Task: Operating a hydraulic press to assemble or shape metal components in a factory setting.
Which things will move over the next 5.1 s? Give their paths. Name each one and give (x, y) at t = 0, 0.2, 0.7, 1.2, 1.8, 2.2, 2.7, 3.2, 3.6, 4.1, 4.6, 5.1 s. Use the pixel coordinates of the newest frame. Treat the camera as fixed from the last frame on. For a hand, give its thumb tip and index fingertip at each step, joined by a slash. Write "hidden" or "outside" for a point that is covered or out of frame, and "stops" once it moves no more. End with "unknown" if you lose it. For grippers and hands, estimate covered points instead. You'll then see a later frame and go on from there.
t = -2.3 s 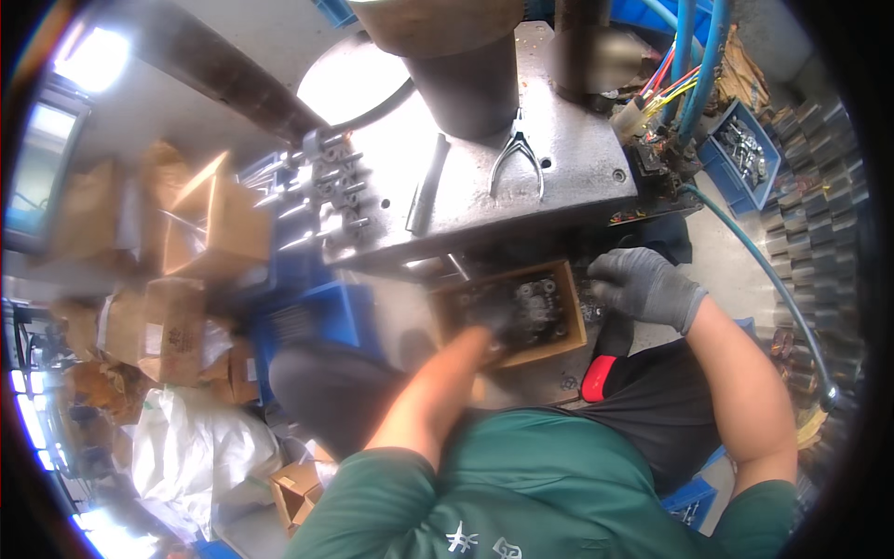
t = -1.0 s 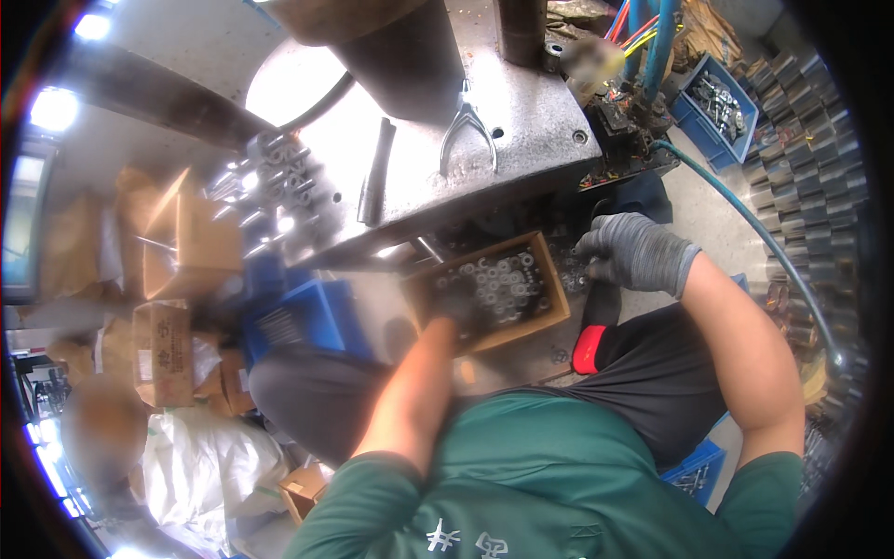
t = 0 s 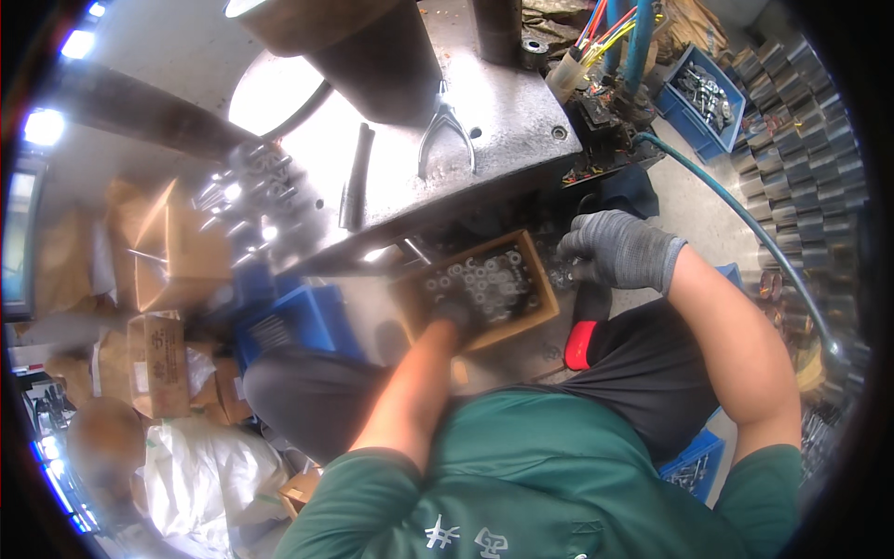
left hand: (463, 306)/(463, 283) (468, 309)/(469, 288) (462, 318)/(458, 313) (488, 314)/(481, 308) (463, 276)/(468, 275) (478, 303)/(468, 288) (503, 289)/(496, 278) (530, 250)/(524, 242) (485, 224)/(480, 211) (484, 217)/(484, 163) (424, 181)/(409, 146) (231, 214)/(236, 207)

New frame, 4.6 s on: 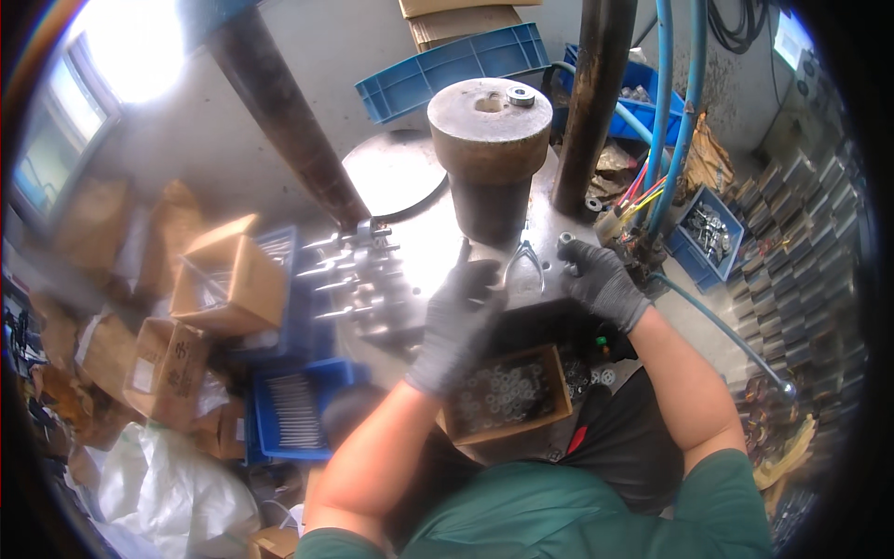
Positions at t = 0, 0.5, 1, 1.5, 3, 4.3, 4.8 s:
metal rotor with shaft: (363, 306) (363, 306) (336, 290) (365, 265) (496, 269) (491, 55) (492, 61)
small metal bushing: hidden (589, 256) (584, 259) (572, 265) stops
small metal bushing: hidden hidden hidden (607, 252) (521, 102) hidden hidden
left hand: (498, 292)/(491, 263) (319, 273)/(320, 268) (331, 245)/(339, 247) (385, 266)/(389, 258) (507, 274)/(499, 271) (497, 78)/(479, 45) (500, 94)/(496, 68)
right hand: (560, 276)/(557, 259) (575, 267)/(578, 248) (571, 270)/(580, 256) (611, 256)/(607, 239) (521, 106)/(523, 88) (571, 272)/(562, 276) (575, 326)/(571, 321)

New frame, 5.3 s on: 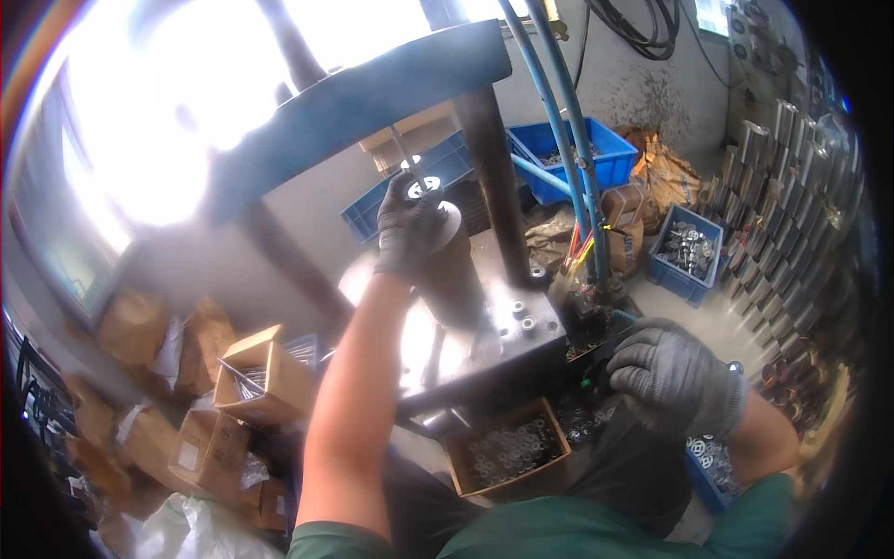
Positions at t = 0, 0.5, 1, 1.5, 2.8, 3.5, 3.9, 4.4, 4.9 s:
blue press lever with metal ball knob: (629, 317) (663, 336) (662, 359) (661, 355) (656, 289) (660, 346) (661, 348) (659, 343) (655, 276)
right hand: (628, 400)/(621, 382) (692, 385)/(687, 366) (686, 439)/(694, 431) (693, 429)/(692, 417) (681, 210)/(676, 194) (693, 412)/(695, 399) (695, 413)/(693, 398) (697, 401)/(694, 382) (661, 184)/(662, 172)

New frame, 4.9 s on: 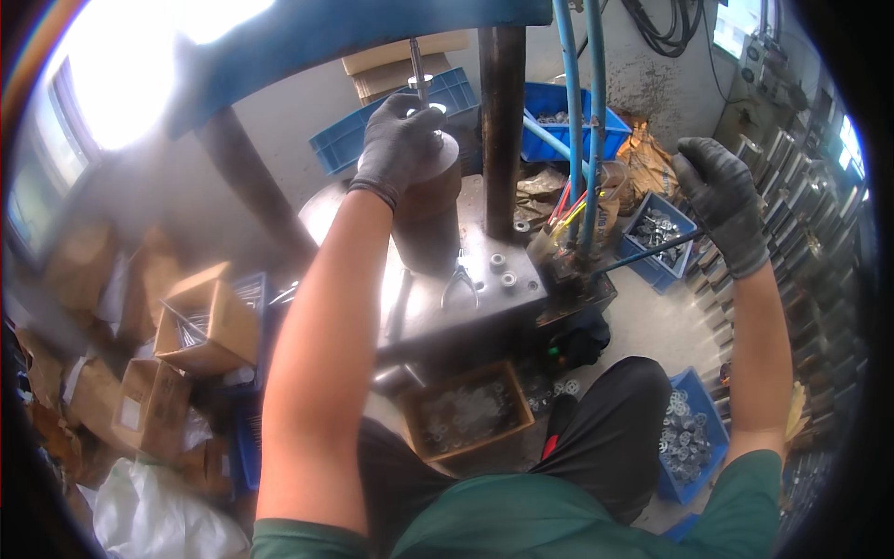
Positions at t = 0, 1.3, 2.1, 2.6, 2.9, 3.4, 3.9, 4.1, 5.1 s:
blue press lever with metal ball knob: (652, 250) (680, 320) stops
metal rotor with shaft: (425, 109) (488, 412) (690, 439) outside outside hidden hidden hidden hidden
left hand: (441, 111)/(433, 106) (488, 381)/(492, 362) (441, 351)/(447, 322) (456, 370)/(464, 355) (477, 366)/(479, 364) (437, 366)/(445, 348) (400, 349)/(392, 325) (368, 335)/(358, 315) (329, 324)/(321, 315)
right hand: (677, 160)/(679, 149) (519, 362)/(505, 359) (708, 425)/(697, 423) outside (675, 528)/(672, 524) (658, 390)/(660, 381) (518, 288)/(513, 272) (511, 288)/(507, 269) (535, 265)/(536, 257)

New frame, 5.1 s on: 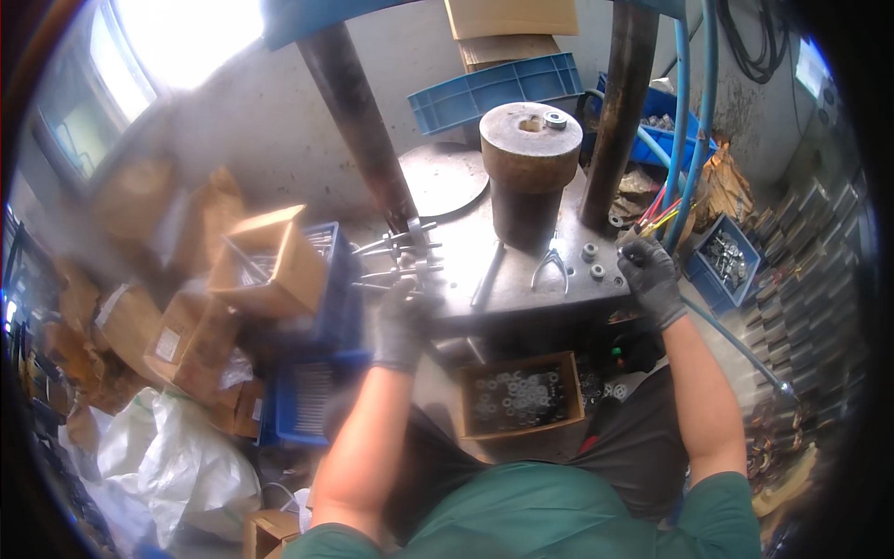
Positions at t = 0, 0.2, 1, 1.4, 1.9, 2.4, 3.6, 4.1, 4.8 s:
blue press lever with metal ball knob: (736, 342) (736, 342) (736, 342) (736, 342) (736, 342) (736, 342) (736, 342) (717, 313) (708, 353)
metal rotor with shaft: (404, 289) (417, 280) (517, 268) (521, 269) (524, 273) (514, 275) (546, 88) stops
small metal bushing: (624, 252) (622, 251) (581, 128) (559, 122) (559, 117) (559, 117) hidden hidden hidden
left hand: (410, 282)/(401, 272) (433, 286)/(430, 276) (530, 277)/(529, 255) (538, 271)/(529, 258) (533, 281)/(532, 265) (520, 280)/(517, 262) (560, 100)/(544, 75) (553, 95)/(540, 70) (558, 101)/(547, 84)
right hand: (620, 261)/(622, 253) (619, 262)/(622, 255) (590, 139)/(590, 127) (561, 126)/(562, 112) (575, 134)/(578, 114) (615, 314)/(621, 320) (608, 336)/(601, 334) (717, 380)/(720, 353) (705, 441)/(715, 436)

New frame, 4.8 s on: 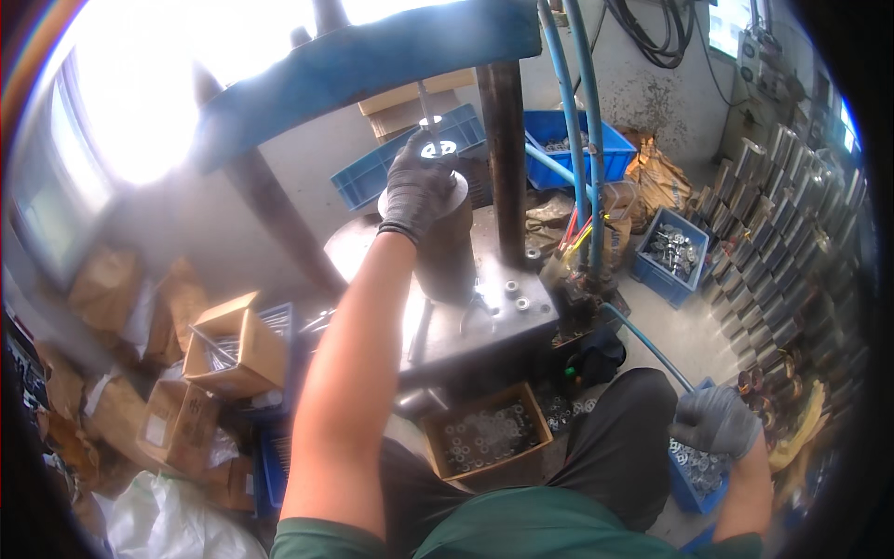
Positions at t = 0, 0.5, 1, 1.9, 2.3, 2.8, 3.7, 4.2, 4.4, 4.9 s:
blue press lever with metal ball knob: (654, 349) (652, 337) (654, 322) (651, 350) (653, 341) (651, 336) (660, 303) hidden hidden hidden
right hand: (673, 432)/(684, 423) (683, 404)/(683, 394) (699, 351)/(698, 334) (673, 436)/(682, 426) (683, 415)/(685, 404) (683, 411)/(683, 397) (688, 291)/(688, 278) (629, 157)/(636, 162) (643, 159)/(645, 164) (698, 259)/(692, 250)

